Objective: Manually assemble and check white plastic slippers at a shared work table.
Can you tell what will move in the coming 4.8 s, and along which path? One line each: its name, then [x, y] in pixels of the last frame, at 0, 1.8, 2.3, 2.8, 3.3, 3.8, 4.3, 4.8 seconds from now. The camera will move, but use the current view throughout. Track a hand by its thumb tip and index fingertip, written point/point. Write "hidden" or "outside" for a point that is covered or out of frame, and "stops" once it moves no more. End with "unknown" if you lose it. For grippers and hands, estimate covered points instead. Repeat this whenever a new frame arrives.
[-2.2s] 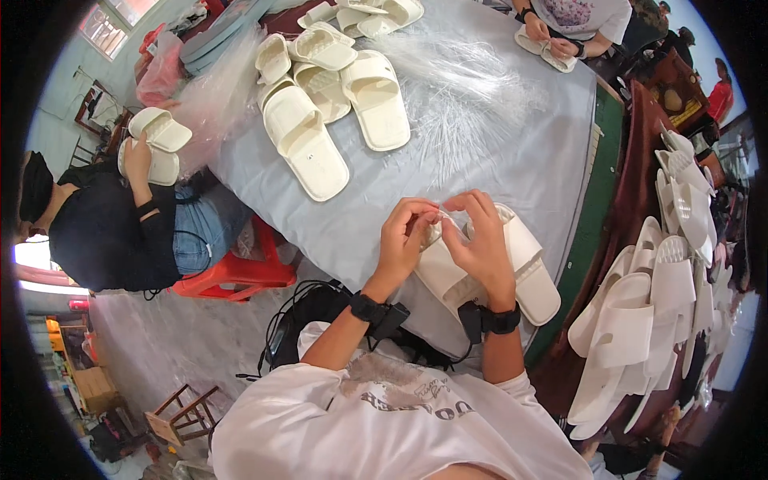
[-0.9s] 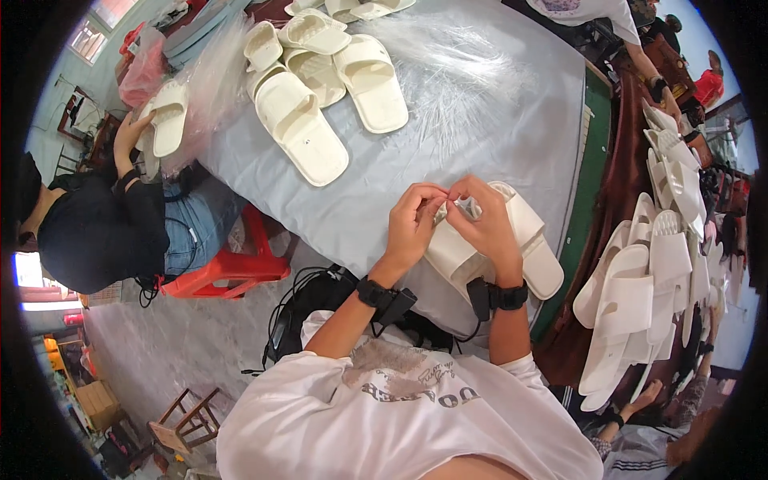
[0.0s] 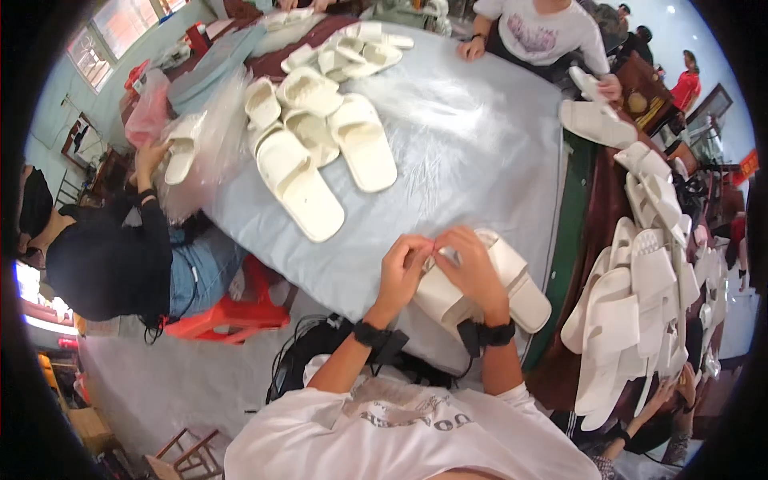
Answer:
pair of white plastic slippers: [481, 283] [470, 280] [406, 194] [280, 166] [332, 151] stops
pair of white plastic slippers: [654, 274] [654, 274] [654, 274] [654, 274] [654, 274] [654, 274] [654, 274] [667, 288]
left hand: [426, 248]/[428, 247] [432, 251]/[434, 245] [384, 237]/[392, 234] [391, 262]/[394, 252] [404, 247]/[407, 257] [404, 247]/[407, 254] [392, 236]/[396, 244] [395, 235]/[399, 241]
right hand: [437, 255]/[441, 248] [487, 286]/[493, 263] [438, 211]/[446, 168] [323, 170]/[327, 148] [655, 309]/[657, 303] [671, 310]/[694, 304] [647, 279]/[668, 271] [673, 269]/[678, 266]

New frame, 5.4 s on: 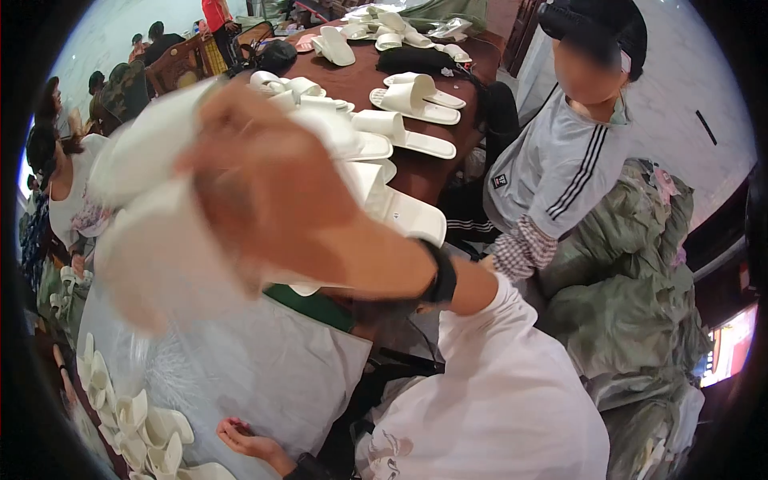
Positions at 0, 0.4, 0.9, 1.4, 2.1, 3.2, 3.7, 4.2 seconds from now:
pair of white plastic slippers: [180, 198] [232, 378] [244, 370] [243, 362] [243, 362] [250, 359] [233, 343] [231, 350]
left hand: [220, 426]/[227, 423] [209, 454]/[199, 442] [230, 412]/[210, 401] [246, 397]/[211, 391] [247, 396]/[212, 391] [253, 400]/[220, 390] [242, 402]/[224, 396] [280, 477]/[287, 475]
right hand: [207, 201]/[189, 174] [239, 401]/[231, 392] [238, 393]/[230, 380] [235, 383]/[224, 359] [233, 379]/[225, 362] [237, 370]/[224, 355] [217, 349]/[209, 344] [376, 329]/[372, 323]

